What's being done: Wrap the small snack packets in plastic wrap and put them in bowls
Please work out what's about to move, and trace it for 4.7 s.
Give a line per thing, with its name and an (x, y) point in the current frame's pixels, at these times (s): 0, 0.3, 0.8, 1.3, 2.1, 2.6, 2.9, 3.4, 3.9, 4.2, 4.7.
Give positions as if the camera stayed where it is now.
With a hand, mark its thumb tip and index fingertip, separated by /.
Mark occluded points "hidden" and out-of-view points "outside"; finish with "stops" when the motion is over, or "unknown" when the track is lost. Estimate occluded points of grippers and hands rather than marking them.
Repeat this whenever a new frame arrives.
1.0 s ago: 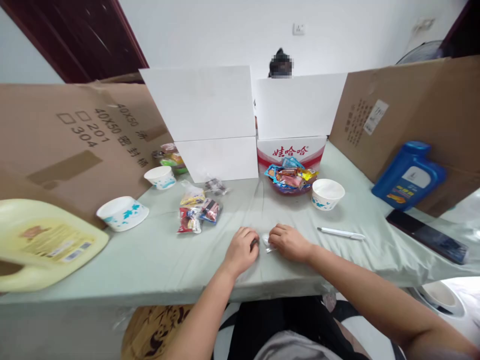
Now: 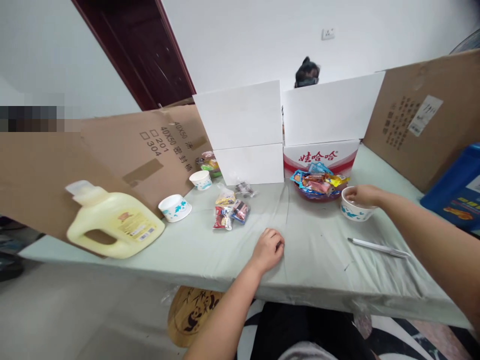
white pen-style cutter: (379, 248) (370, 244) (366, 243) (363, 240) (371, 243) stops
blue and brown snack packets: (241, 211) (241, 211) (260, 207) (313, 245) (314, 244) (315, 245) (317, 245) (310, 245) stops
clear plastic wrap sheet: (241, 209) (241, 209) (260, 206) (313, 243) (314, 242) (323, 244) (317, 243) (300, 242) (307, 244) (316, 245) (316, 245)
left hand: (280, 244)/(285, 245) (274, 236)/(277, 232) (262, 215)/(258, 209) (317, 261)/(309, 230) (305, 252)/(303, 226) (302, 249)/(307, 236) (304, 244)/(305, 245) (269, 248)/(267, 242) (286, 245)/(288, 232) (291, 233)/(296, 235) (300, 243)/(306, 237)
right hand: (344, 194)/(347, 196) (364, 234)/(361, 233) (367, 244)/(365, 241) (364, 242)/(360, 238) (339, 241)/(336, 230) (353, 240)/(350, 237) (331, 256)/(329, 239) (328, 259)/(328, 250) (326, 256)/(330, 236) (331, 256)/(337, 238) (335, 253)/(333, 243)

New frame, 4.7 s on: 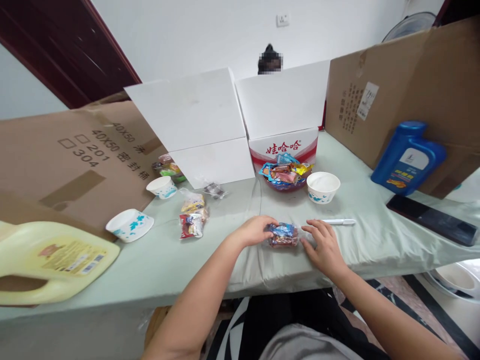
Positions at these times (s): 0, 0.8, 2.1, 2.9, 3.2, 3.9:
blue and brown snack packets: (283, 235) (283, 236) (294, 257) (281, 154) (276, 160) hidden
clear plastic wrap sheet: (287, 235) (286, 234) (287, 244) (292, 239) (293, 240) (280, 262)
left hand: (273, 236)/(278, 229) (282, 238)/(273, 232) (272, 254)/(276, 248) (274, 258)/(281, 251) (274, 258)/(281, 250) (248, 268)/(248, 254)
right hand: (304, 239)/(302, 230) (307, 239)/(304, 229) (303, 263)/(285, 246) (288, 155)/(281, 147) (282, 167)/(274, 157) (327, 296)/(318, 281)

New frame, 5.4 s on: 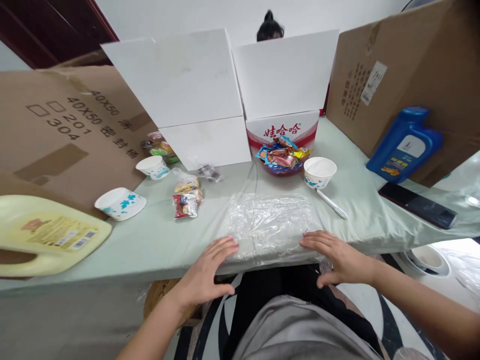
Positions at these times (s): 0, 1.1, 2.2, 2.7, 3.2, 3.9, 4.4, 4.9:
clear plastic wrap sheet: (270, 226) (273, 226) (271, 222) (271, 224) (274, 231) (269, 226) (287, 231) (292, 244)
left hand: (234, 281)/(240, 250) (234, 215)/(236, 218) (272, 234)/(270, 213) (248, 236)/(244, 216) (231, 245)/(236, 245) (261, 233)/(258, 214) (269, 243)/(269, 232) (284, 246)/(282, 234)
right hand: (315, 277)/(300, 245) (308, 209)/(307, 209) (280, 221)/(277, 206) (296, 244)/(295, 215) (323, 237)/(314, 235) (280, 241)/(277, 216) (323, 246)/(314, 229) (329, 272)/(317, 271)

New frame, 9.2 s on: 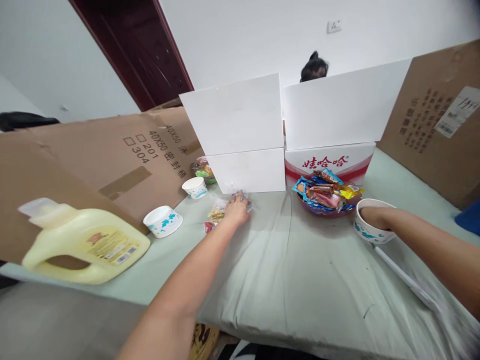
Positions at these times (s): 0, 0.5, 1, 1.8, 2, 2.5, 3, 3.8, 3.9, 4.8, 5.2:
white pen-style cutter: (403, 276) (403, 276) (403, 276) (380, 265) (323, 283) (391, 294) (435, 325) stops
dark brown snack packets: (242, 201) (258, 212) (269, 219) (324, 287) (322, 296) (321, 287) (312, 287) (313, 289) (313, 289) (304, 282) (319, 192)
clear plastic wrap sheet: (244, 201) (259, 211) (271, 219) (328, 293) (327, 303) (325, 295) (316, 290) (323, 347) (322, 350) (319, 342) (330, 319)
left hand: (249, 213)/(248, 201) (255, 208)/(253, 196) (265, 217)/(267, 219) (331, 297)/(321, 266) (298, 275)/(298, 256) (316, 278)/(312, 265) (266, 264)/(268, 263) outside outside (302, 307)/(294, 262) (303, 308)/(296, 266)

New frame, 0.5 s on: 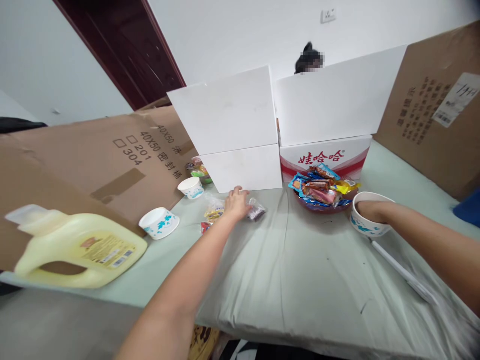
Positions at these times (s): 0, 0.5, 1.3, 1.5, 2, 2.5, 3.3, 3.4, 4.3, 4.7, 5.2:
white pen-style cutter: (403, 272) (403, 272) (377, 260) (319, 281) (387, 290) (431, 321) stops
dark brown snack packets: (254, 210) (265, 217) (319, 285) (317, 294) (317, 285) (309, 284) (310, 286) (310, 286) (301, 280) (314, 188) (311, 193)
clear plastic wrap sheet: (255, 209) (267, 217) (323, 291) (321, 302) (320, 293) (312, 288) (317, 347) (316, 349) (315, 339) (326, 316) (326, 321)
left hand: (251, 206)/(249, 194) (261, 215)/(264, 217) (327, 294)/(318, 263) (293, 273)/(294, 254) (312, 275)/(309, 262) (262, 263)/(264, 262) outside/(284, 359) outside (300, 304)/(291, 260) (301, 305)/(293, 264) (302, 306)/(298, 277)
right hand: (348, 197)/(349, 195) (346, 203)/(348, 200) (390, 266)/(370, 253) (337, 283)/(313, 273) (376, 292)/(366, 276) (366, 281)/(363, 281) outside/(348, 354) (358, 358)/(349, 347) (308, 290)/(297, 263) (317, 198)/(317, 182) (315, 195)/(314, 191)

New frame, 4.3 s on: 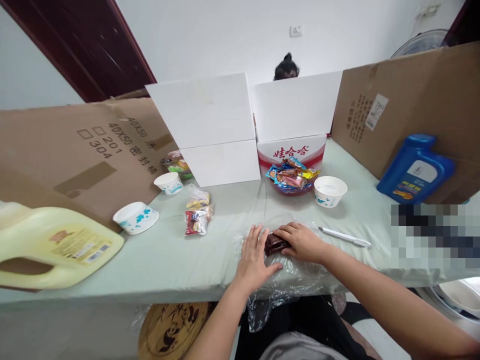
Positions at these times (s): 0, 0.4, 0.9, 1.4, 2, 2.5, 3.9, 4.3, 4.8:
dark brown snack packets: (276, 243) (284, 172) (283, 178) stops
clear plastic wrap sheet: (285, 273) (293, 259) (293, 262) (296, 261) (296, 260) (271, 255) (270, 242) (269, 243) (273, 242)
left hand: (276, 263)/(268, 229) (277, 263)/(270, 233) (277, 263)/(274, 243) (278, 263)/(274, 244) (278, 261)/(274, 246) (237, 226)/(233, 216) (235, 237)/(237, 236) (233, 233)/(234, 230) (251, 237)/(250, 228)
right hand: (282, 250)/(273, 233) (286, 180)/(286, 168) (286, 179)/(285, 177) (286, 183)/(284, 185) (287, 202)/(283, 199) (289, 253)/(287, 227) (300, 237)/(297, 234) (300, 222)/(296, 215) (298, 226)/(296, 225)

